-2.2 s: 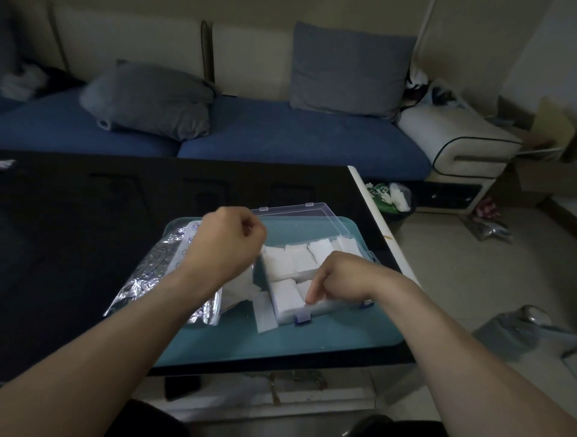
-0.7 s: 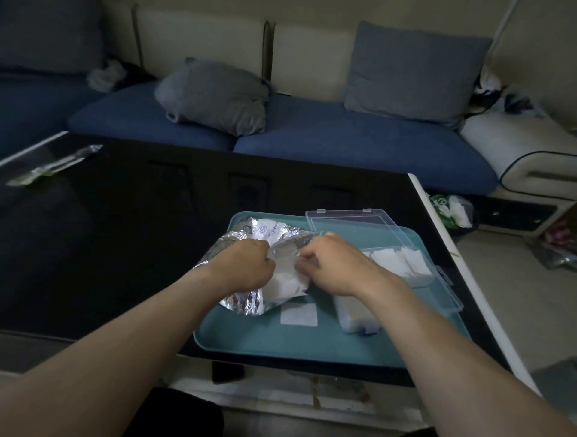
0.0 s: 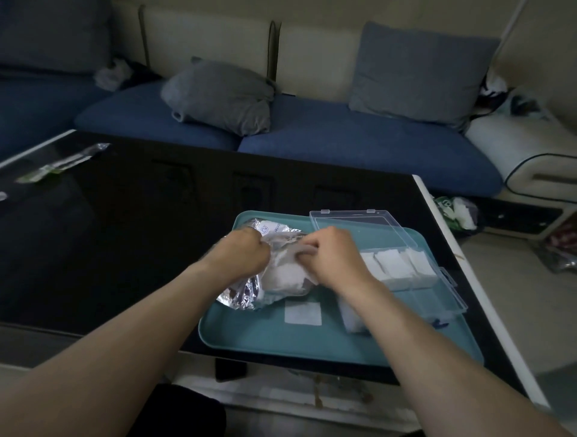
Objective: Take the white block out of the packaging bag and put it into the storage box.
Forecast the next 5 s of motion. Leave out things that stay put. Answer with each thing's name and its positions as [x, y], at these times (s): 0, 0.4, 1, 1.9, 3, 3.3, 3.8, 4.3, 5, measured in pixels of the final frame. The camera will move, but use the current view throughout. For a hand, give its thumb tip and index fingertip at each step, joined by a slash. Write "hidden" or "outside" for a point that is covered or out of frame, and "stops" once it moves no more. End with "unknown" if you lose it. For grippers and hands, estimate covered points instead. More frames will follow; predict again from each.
silver foil packaging bag: [257, 266] [247, 266] [253, 250] stops
stack of white square pads: [296, 255] [346, 241] [363, 247] [369, 233] [364, 226] [371, 245] [391, 251] [400, 261] [364, 275]
left hand: [258, 242]/[255, 252] [299, 250]/[277, 232] [343, 263]/[339, 247] [355, 254]/[360, 251] [345, 238]/[349, 232] [347, 253]/[348, 251] [361, 261]/[371, 264] [384, 270]/[380, 280] [345, 291]/[358, 302]
right hand: [303, 255]/[297, 261] [336, 240]/[342, 239] [365, 242]/[366, 234] [367, 212]/[366, 217] [371, 215]/[381, 231] [379, 242]/[389, 248] [403, 242]/[402, 248] [402, 256]/[407, 260] [355, 272]/[366, 259]

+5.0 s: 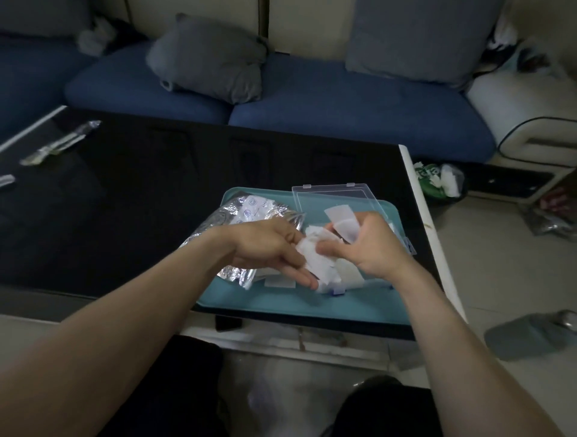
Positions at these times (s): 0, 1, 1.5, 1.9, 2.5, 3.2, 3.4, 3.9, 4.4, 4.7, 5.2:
stack of white square pads: [323, 250] [313, 250] [313, 240] [310, 262] [317, 252] [315, 218] [297, 219] [306, 261] [311, 266] stops
left hand: [306, 263]/[317, 272] [310, 245]/[319, 258] [293, 231]/[302, 228] [307, 238]/[316, 248] [316, 231]/[326, 247] [323, 206]/[321, 216] [320, 206]/[322, 212] [337, 248]/[340, 247] [337, 255]/[338, 252] [343, 254]/[341, 253] [323, 285]/[333, 273]
right hand: [316, 247]/[326, 236] [303, 244]/[323, 239] [319, 258]/[329, 262] [307, 273]/[324, 274] [320, 248]/[332, 241] [316, 232]/[313, 232] [304, 228]/[299, 246] [296, 285]/[303, 233] [294, 293]/[300, 237] [301, 282]/[310, 236] [327, 279]/[315, 245]

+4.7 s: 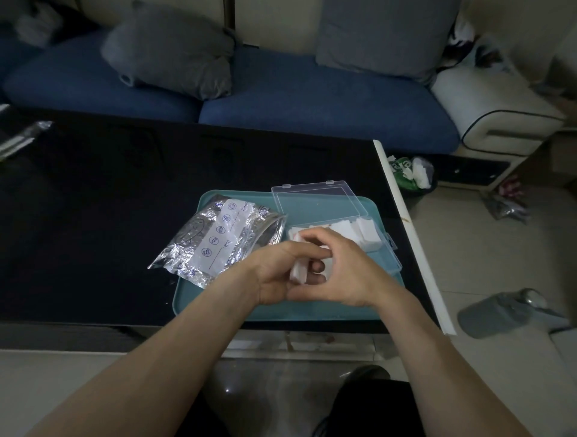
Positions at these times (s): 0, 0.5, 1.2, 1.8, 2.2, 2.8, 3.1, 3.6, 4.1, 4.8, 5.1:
stack of white square pads: [300, 269] [300, 274] [351, 239] [332, 267] stops
single white square pad: [269, 286] [269, 286] [269, 286] [269, 286] [269, 286] [269, 286] [257, 285] [251, 261] [243, 254] hidden hidden
stack of white square pads: hidden hidden hidden hidden hidden hidden hidden hidden hidden [247, 255] [256, 238]
left hand: [330, 257]/[328, 256] [312, 291]/[322, 278] [307, 259]/[314, 251] [299, 264]/[298, 276] [281, 219]/[281, 228] [249, 240]/[233, 229] [215, 238]/[220, 236] [228, 241]/[223, 248] [232, 243]/[230, 253] [226, 239]/[226, 247] [224, 238]/[222, 247]
right hand: [289, 289]/[296, 240] [316, 284]/[301, 249] [355, 230]/[344, 217] [338, 257]/[341, 262] [345, 264]/[339, 264] [284, 269]/[284, 247] [273, 279]/[266, 266] [254, 270]/[262, 248] [224, 277]/[236, 239] [242, 261]/[256, 262] [257, 250]/[264, 246]

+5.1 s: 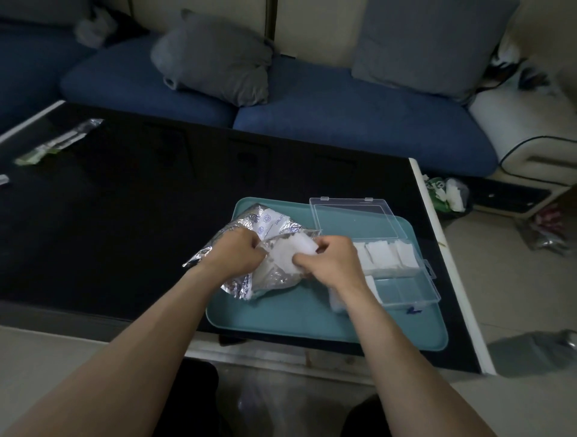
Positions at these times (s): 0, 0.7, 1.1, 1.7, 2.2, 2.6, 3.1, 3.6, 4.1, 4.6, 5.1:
stack of white square pads: [294, 251] [342, 225] [343, 243] [344, 234] [356, 228] [342, 230] [351, 225] [350, 229] [340, 245] [343, 237] [355, 230]
left hand: [260, 248]/[257, 256] [312, 215]/[330, 226] [325, 229]/[325, 232] [324, 229]/[318, 228] [316, 223]/[326, 229] [325, 219]/[330, 216] [319, 218]/[323, 216] [321, 214]/[340, 225] [334, 228]/[353, 242] [332, 227]/[343, 233] [333, 225]/[346, 242]
right hand: [294, 263]/[301, 260] [347, 228]/[350, 222] [355, 256]/[350, 235] [353, 244]/[358, 225] [358, 232]/[362, 225] [333, 235]/[334, 233] [346, 229]/[345, 226] [342, 229]/[342, 231] [338, 242]/[346, 248] [366, 228]/[368, 221] [382, 218]/[382, 212]

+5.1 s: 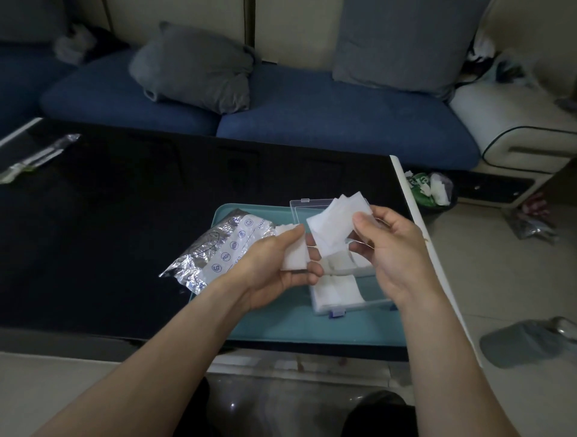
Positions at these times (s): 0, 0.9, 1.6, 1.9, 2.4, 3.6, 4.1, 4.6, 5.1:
stack of white square pads: [326, 230] [314, 245] [305, 230] [299, 230] [304, 240] [314, 250] [309, 253] [308, 268] [310, 262]
left hand: [304, 226]/[319, 242] [314, 221]/[341, 251] [308, 223]/[328, 238] [317, 223]/[331, 238] [307, 211]/[337, 246] [327, 229]/[353, 251] [324, 230]/[351, 253] [328, 234]/[357, 256] [327, 240]/[343, 248]
right hand: [353, 216]/[353, 210] [334, 235]/[329, 230] [327, 218]/[327, 233] [312, 235]/[309, 249] [308, 241]/[312, 254] [334, 226]/[336, 226] [325, 236]/[327, 228] [323, 243]/[325, 233] [294, 288]/[299, 225]

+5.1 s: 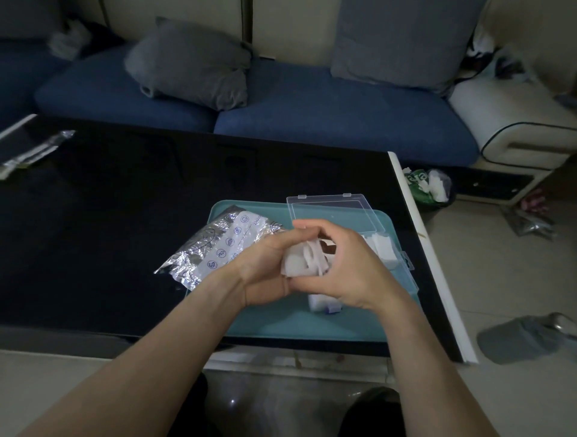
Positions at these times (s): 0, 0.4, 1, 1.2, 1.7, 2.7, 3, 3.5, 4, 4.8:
stack of white square pads: [304, 258] [303, 254] [300, 256] [304, 251] [300, 262] [310, 261] [312, 275] [370, 234] [345, 282] [344, 284]
left hand: [321, 235]/[337, 244] [320, 223]/[334, 239] [332, 246]/[332, 249] [329, 254]/[334, 245] [326, 260]/[330, 255] [331, 284]/[339, 273] [328, 300]/[330, 293] [320, 282]/[318, 283] [320, 292]/[324, 289] [304, 242]/[302, 238]
right hand: [288, 284]/[293, 220] [284, 288]/[299, 228] [289, 295]/[294, 227] [287, 286]/[300, 210] [290, 284]/[285, 221] [288, 295]/[294, 237] [316, 291]/[302, 244] [368, 236]/[370, 218] [349, 276]/[354, 276] [344, 287]/[339, 270]

